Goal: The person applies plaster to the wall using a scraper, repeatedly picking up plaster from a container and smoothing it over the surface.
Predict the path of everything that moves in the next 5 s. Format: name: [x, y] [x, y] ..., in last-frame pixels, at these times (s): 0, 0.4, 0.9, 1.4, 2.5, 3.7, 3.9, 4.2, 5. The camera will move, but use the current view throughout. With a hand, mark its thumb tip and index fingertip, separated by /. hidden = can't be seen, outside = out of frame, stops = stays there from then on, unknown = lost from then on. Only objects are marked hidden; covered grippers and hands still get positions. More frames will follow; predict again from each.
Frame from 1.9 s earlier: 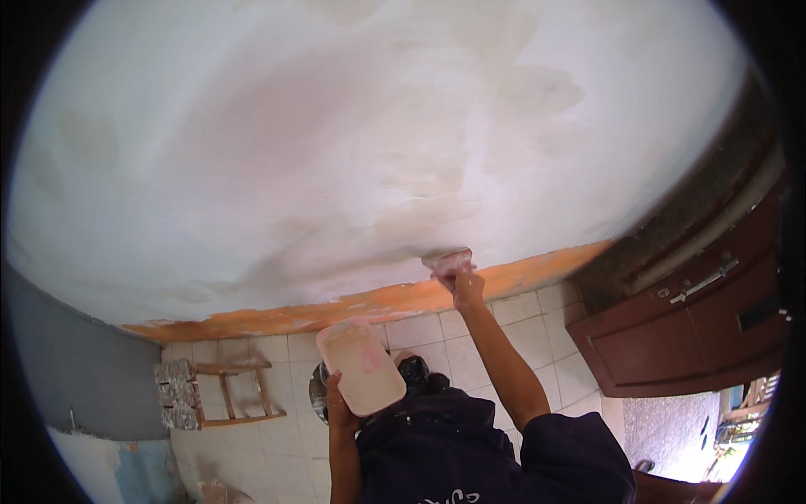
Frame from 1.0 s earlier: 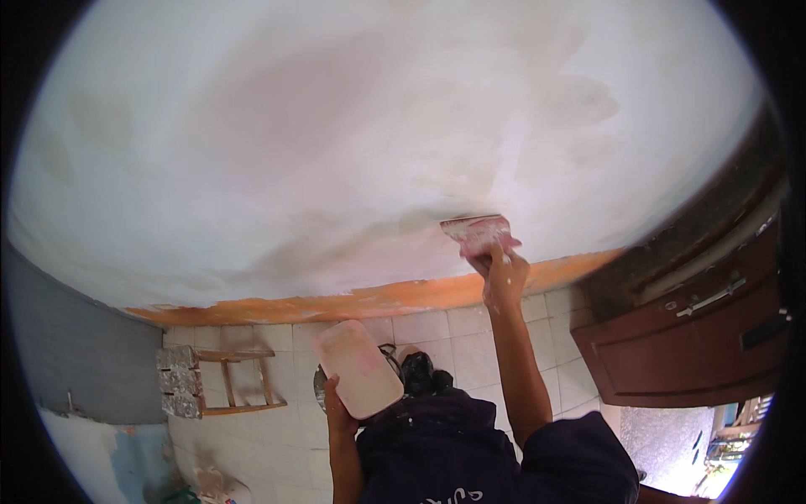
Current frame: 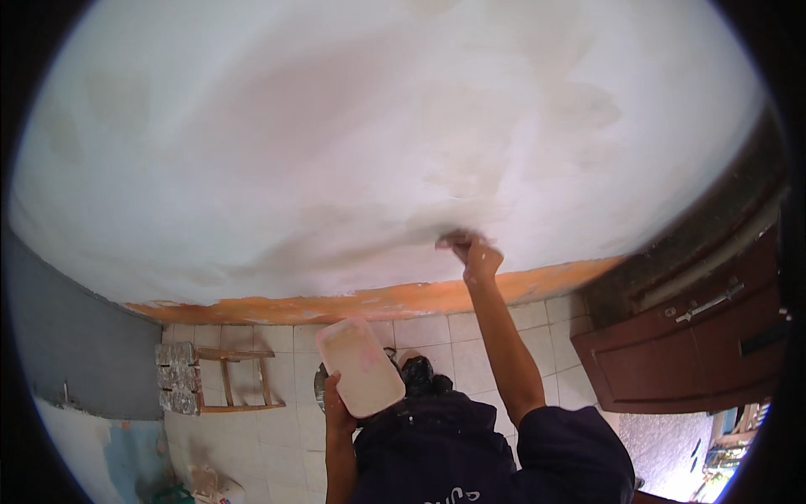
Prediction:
pink plastic plaster container: [360, 367] [364, 365] [363, 369] [372, 364] [401, 352] [400, 367] [407, 370] [411, 372] [363, 356]
red plaster scraper: [462, 241] [482, 284] [506, 229] [466, 246] [443, 346] [448, 349] [447, 348] [463, 354] [480, 324]
left hand: [333, 373]/[354, 361] [337, 371]/[358, 359] [337, 372]/[359, 362] [349, 370]/[370, 358] [386, 369]/[384, 349] [380, 375]/[391, 355] [383, 375]/[398, 357] [381, 374]/[401, 361] [334, 365]/[355, 349]
right hand: [471, 242]/[464, 244] [487, 288]/[481, 291] [512, 250]/[503, 254] [478, 247]/[473, 248] [455, 359]/[461, 348] [466, 354]/[462, 349] [469, 346]/[466, 339] [481, 346]/[478, 340] [492, 336]/[485, 331]

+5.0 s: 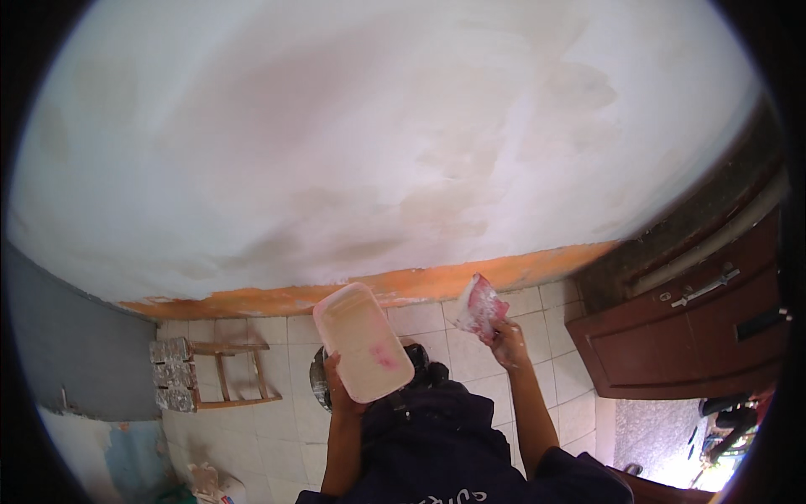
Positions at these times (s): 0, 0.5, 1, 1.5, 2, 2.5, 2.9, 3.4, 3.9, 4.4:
pink plastic plaster container: [363, 343] [340, 349] [331, 353] [315, 356] [310, 360] [311, 360] [303, 360] stops
red plaster scraper: [480, 307] [443, 256] [452, 284] [453, 236] [440, 257] [447, 282] [449, 233] [442, 264] [449, 273] [447, 254]
left hand: [333, 353]/[354, 336] [312, 361]/[329, 343] [303, 364]/[320, 346] [290, 368]/[306, 351] [284, 373]/[299, 355] [284, 374]/[301, 356] [279, 375]/[295, 355] unknown
right hand: [492, 319]/[485, 315] [444, 258]/[446, 256] [456, 285]/[454, 285] [466, 244]/[459, 243] [450, 257]/[440, 257] [449, 284]/[444, 281] [458, 233]/[451, 233] [452, 264]/[443, 266] [455, 287]/[452, 280] [449, 264]/[447, 256]

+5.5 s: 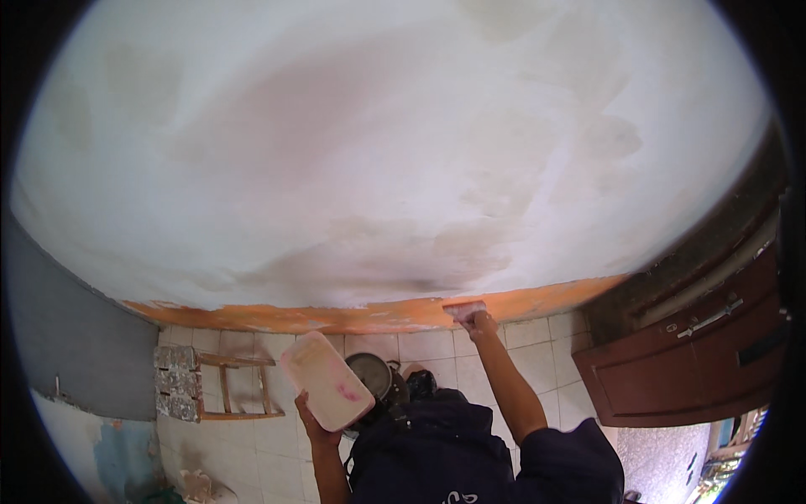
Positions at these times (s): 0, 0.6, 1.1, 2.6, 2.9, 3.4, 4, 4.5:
pink plastic plaster container: [326, 381] [322, 385] [330, 383] [421, 372] stops
red plaster scraper: [465, 310] [467, 306] [473, 307] [457, 367] [482, 361] [482, 371] [486, 374] [497, 371]
left hand: [299, 393]/[316, 375] [296, 398]/[312, 380] [302, 399]/[319, 379] [406, 387]/[400, 369] [407, 388]/[398, 372] stops
right hand: [470, 305]/[467, 304] [474, 298]/[469, 300] [482, 307]/[478, 308] [470, 378]/[468, 353] [496, 365]/[497, 344] [498, 373]/[498, 353] [503, 373]/[505, 353] [512, 375]/[520, 358]

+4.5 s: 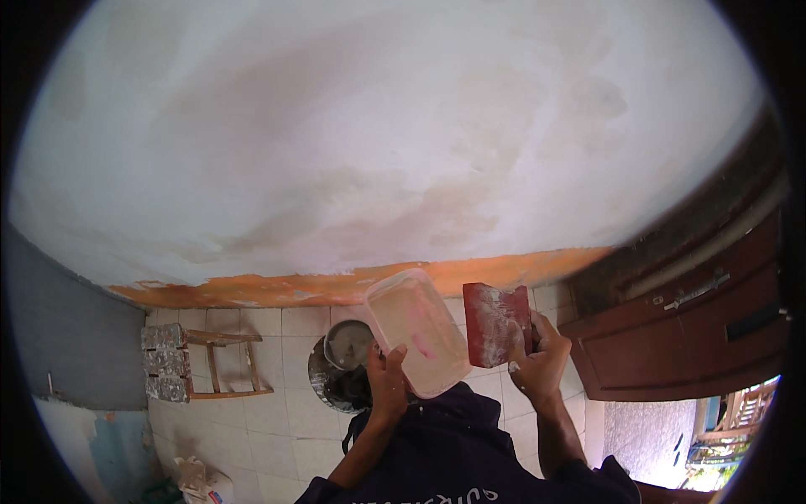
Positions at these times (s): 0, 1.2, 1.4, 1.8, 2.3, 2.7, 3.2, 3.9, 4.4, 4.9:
pink plastic plaster container: [418, 333] [440, 351] stops
red plaster scraper: [497, 324] [484, 316] [496, 325] [478, 330] [482, 328] [469, 338] [448, 347] [437, 363] [457, 335] [465, 349]
left hand: [399, 347]/[393, 334] [436, 366]/[416, 349] [431, 363]/[410, 345] [429, 365]/[410, 347] [429, 362]/[412, 344] [434, 365]/[414, 344] [420, 364]/[410, 340] [418, 365]/[410, 340] [425, 368]/[421, 343] [411, 361]/[415, 341]
right hand: [514, 328]/[520, 311] [500, 331]/[513, 317] [510, 337]/[522, 321] [487, 341]/[494, 322] [493, 337]/[501, 319] [477, 350]/[482, 330] [466, 358]/[471, 339] [445, 374]/[450, 360] [459, 354]/[461, 332] [481, 353]/[486, 339]

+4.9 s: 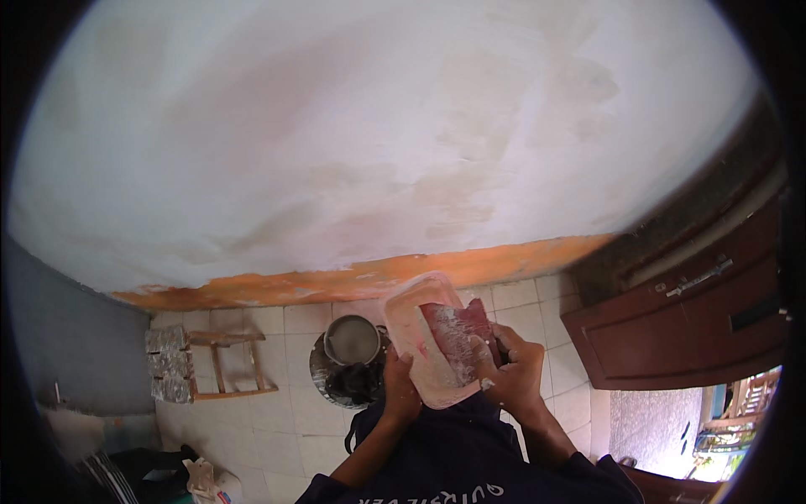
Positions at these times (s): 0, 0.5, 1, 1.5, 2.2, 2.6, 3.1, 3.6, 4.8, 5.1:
pink plastic plaster container: [432, 339] [427, 343] [430, 350] [428, 351] [406, 350] [364, 343] [352, 346] [355, 337] [353, 362] [350, 368]
red plaster scraper: [457, 339] [474, 331] [486, 335] [497, 338] [516, 325] [479, 299] [449, 278] [450, 260] [457, 268] [451, 247]
left hand: [406, 353]/[410, 333] [402, 349]/[412, 331] [398, 351]/[416, 338] [391, 348]/[418, 342] [367, 346]/[401, 330] [328, 346]/[349, 332] [322, 355]/[335, 341] [319, 345]/[338, 332] [323, 369]/[340, 356] [315, 379]/[337, 363]
right hand: [474, 343]/[479, 328] [494, 331]/[495, 319] [506, 324]/[505, 319] [514, 321]/[512, 316] [539, 308]/[530, 303] [488, 318]/[482, 310] [445, 289]/[446, 282] [451, 269]/[446, 265] [459, 271]/[455, 265] [461, 251]/[449, 247]

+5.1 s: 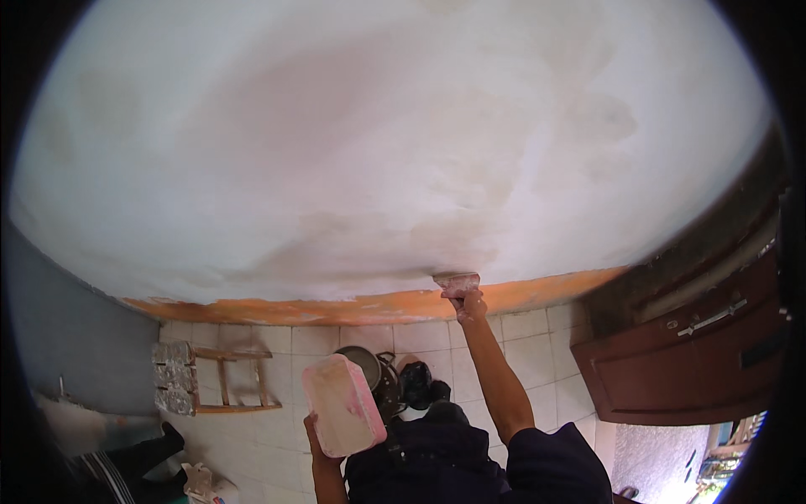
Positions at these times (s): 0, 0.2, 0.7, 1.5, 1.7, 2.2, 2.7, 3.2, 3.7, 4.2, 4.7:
red plaster scraper: [457, 283] [461, 278] [471, 306] [469, 304] [460, 294] [478, 261] [451, 273] [475, 299] [482, 240] [467, 309] [485, 255]
left hand: [308, 412]/[332, 398] [313, 410]/[336, 397] [318, 405]/[338, 392] [311, 406]/[332, 392] [307, 403]/[328, 390] [322, 405]/[331, 385] [318, 408]/[325, 387] stops
right hand: [466, 289]/[455, 284] [467, 286]/[461, 280] [473, 308]/[468, 303] [481, 306]/[473, 305] [473, 294]/[461, 294] [491, 278]/[484, 275] [461, 273]/[455, 272] [483, 305]/[480, 304] [491, 249]/[486, 247] [466, 311]/[465, 309] [493, 280]/[487, 278]

